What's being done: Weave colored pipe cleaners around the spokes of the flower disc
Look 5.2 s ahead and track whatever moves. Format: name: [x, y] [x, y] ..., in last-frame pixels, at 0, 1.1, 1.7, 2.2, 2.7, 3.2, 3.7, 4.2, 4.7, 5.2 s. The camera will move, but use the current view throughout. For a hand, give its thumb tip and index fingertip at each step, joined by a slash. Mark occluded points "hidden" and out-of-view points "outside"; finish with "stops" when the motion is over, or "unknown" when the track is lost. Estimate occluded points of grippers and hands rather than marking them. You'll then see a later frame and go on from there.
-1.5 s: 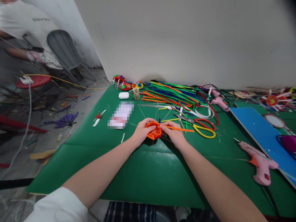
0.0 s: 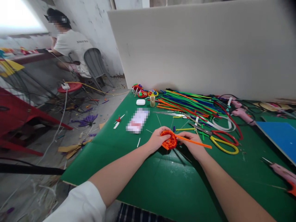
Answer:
orange woven flower disc with spokes: [168, 140] [174, 145] [174, 145] [175, 145] [175, 144] [175, 143] [175, 145] [172, 145] [172, 143] [171, 137]
orange pipe cleaner: [193, 142] [166, 139] [165, 134] [166, 131] [180, 126] [195, 127] [187, 125] [195, 131] [188, 127] [196, 135]
left hand: [172, 136]/[171, 132] [174, 139]/[177, 136] [173, 137]/[177, 137] [175, 137]/[177, 137] [176, 138]/[178, 137] [175, 137]/[177, 136] [177, 140]/[178, 139] [177, 144]/[177, 140] [178, 141]/[177, 138] [176, 135]/[175, 132]
right hand: [178, 138]/[176, 137] [177, 139]/[179, 138] [178, 139]/[180, 139] [178, 138]/[177, 135] [180, 137]/[182, 136] [183, 136]/[185, 134] [184, 138]/[183, 138] [185, 143]/[184, 141] [181, 137]/[181, 136] [182, 134]/[183, 135]

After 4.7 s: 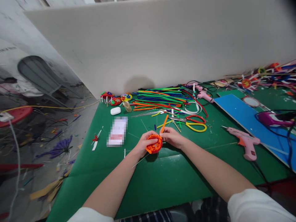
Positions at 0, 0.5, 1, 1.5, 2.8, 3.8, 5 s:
orange woven flower disc with spokes: [154, 144] [152, 139] [151, 137] [150, 136] [151, 137] [153, 138] [154, 138]
orange pipe cleaner: [164, 125] [172, 130] [172, 134] [167, 138] [151, 136] [150, 127] [161, 124]
left hand: [158, 140]/[157, 137] [156, 135]/[155, 133] [152, 133]/[151, 130] [151, 131]/[150, 128] [152, 132]/[151, 130] [152, 133]/[152, 131] [153, 135]/[155, 131]

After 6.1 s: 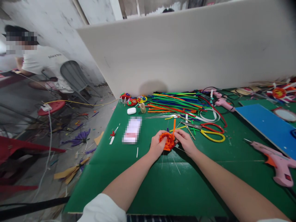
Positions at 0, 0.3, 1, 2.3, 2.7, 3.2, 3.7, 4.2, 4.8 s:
orange woven flower disc with spokes: [167, 141] [165, 141] [167, 143] [164, 139] [163, 138] [165, 138] [163, 137] [162, 136] [171, 143]
orange pipe cleaner: [174, 126] [171, 126] [178, 131] [182, 136] [182, 141] [184, 140] [181, 140] [179, 141] [185, 132]
left hand: [167, 137]/[168, 134] [166, 137]/[166, 133] [169, 140]/[169, 136] [166, 136]/[166, 133] [165, 135]/[164, 131] [166, 135]/[165, 132] [163, 134]/[163, 130] [163, 133]/[162, 128] [168, 137]/[173, 134]

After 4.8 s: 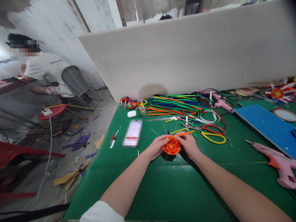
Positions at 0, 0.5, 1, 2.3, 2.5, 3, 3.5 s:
orange pipe cleaner: [185, 134] [181, 137] [179, 138] [178, 138] [177, 139] [180, 138] [165, 138]
left hand: [169, 140]/[173, 136] [172, 143]/[169, 142] [169, 139]/[168, 137] stops

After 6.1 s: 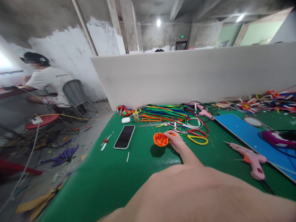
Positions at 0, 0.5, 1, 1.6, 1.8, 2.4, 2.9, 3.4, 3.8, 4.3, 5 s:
orange woven flower disc with spokes: [160, 139] [161, 139] [162, 138] [158, 145] [157, 147] [156, 146] [155, 146] [157, 149] [158, 151] stops
orange pipe cleaner: [170, 137] [172, 134] [171, 136] [168, 137] [166, 138] [165, 140] [165, 138] [156, 143] [155, 145] [156, 145] [163, 138]
right hand: [166, 134]/[165, 134] [166, 133]/[166, 134] [167, 134]/[167, 134] [162, 138]/[162, 138] [160, 140]/[160, 140] [161, 141]/[160, 140] [161, 141]/[159, 140] [161, 144]/[161, 142] [161, 145]/[162, 145] [160, 147]/[160, 144] [164, 145]/[163, 143]

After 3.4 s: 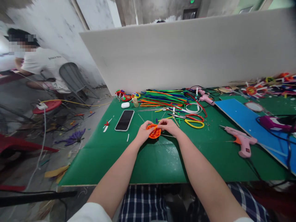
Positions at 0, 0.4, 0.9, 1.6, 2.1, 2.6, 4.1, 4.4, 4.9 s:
orange pipe cleaner: [153, 126] [153, 127] [153, 127] [159, 121] [162, 124] [158, 122] [159, 126] stops
left hand: [156, 128]/[154, 126] [156, 129]/[155, 127] [158, 131]/[157, 128] [159, 131]/[157, 129] [159, 134]/[158, 132] [153, 124]/[150, 124] [155, 129]/[155, 123] [155, 127]/[154, 125] [153, 125]/[151, 125]

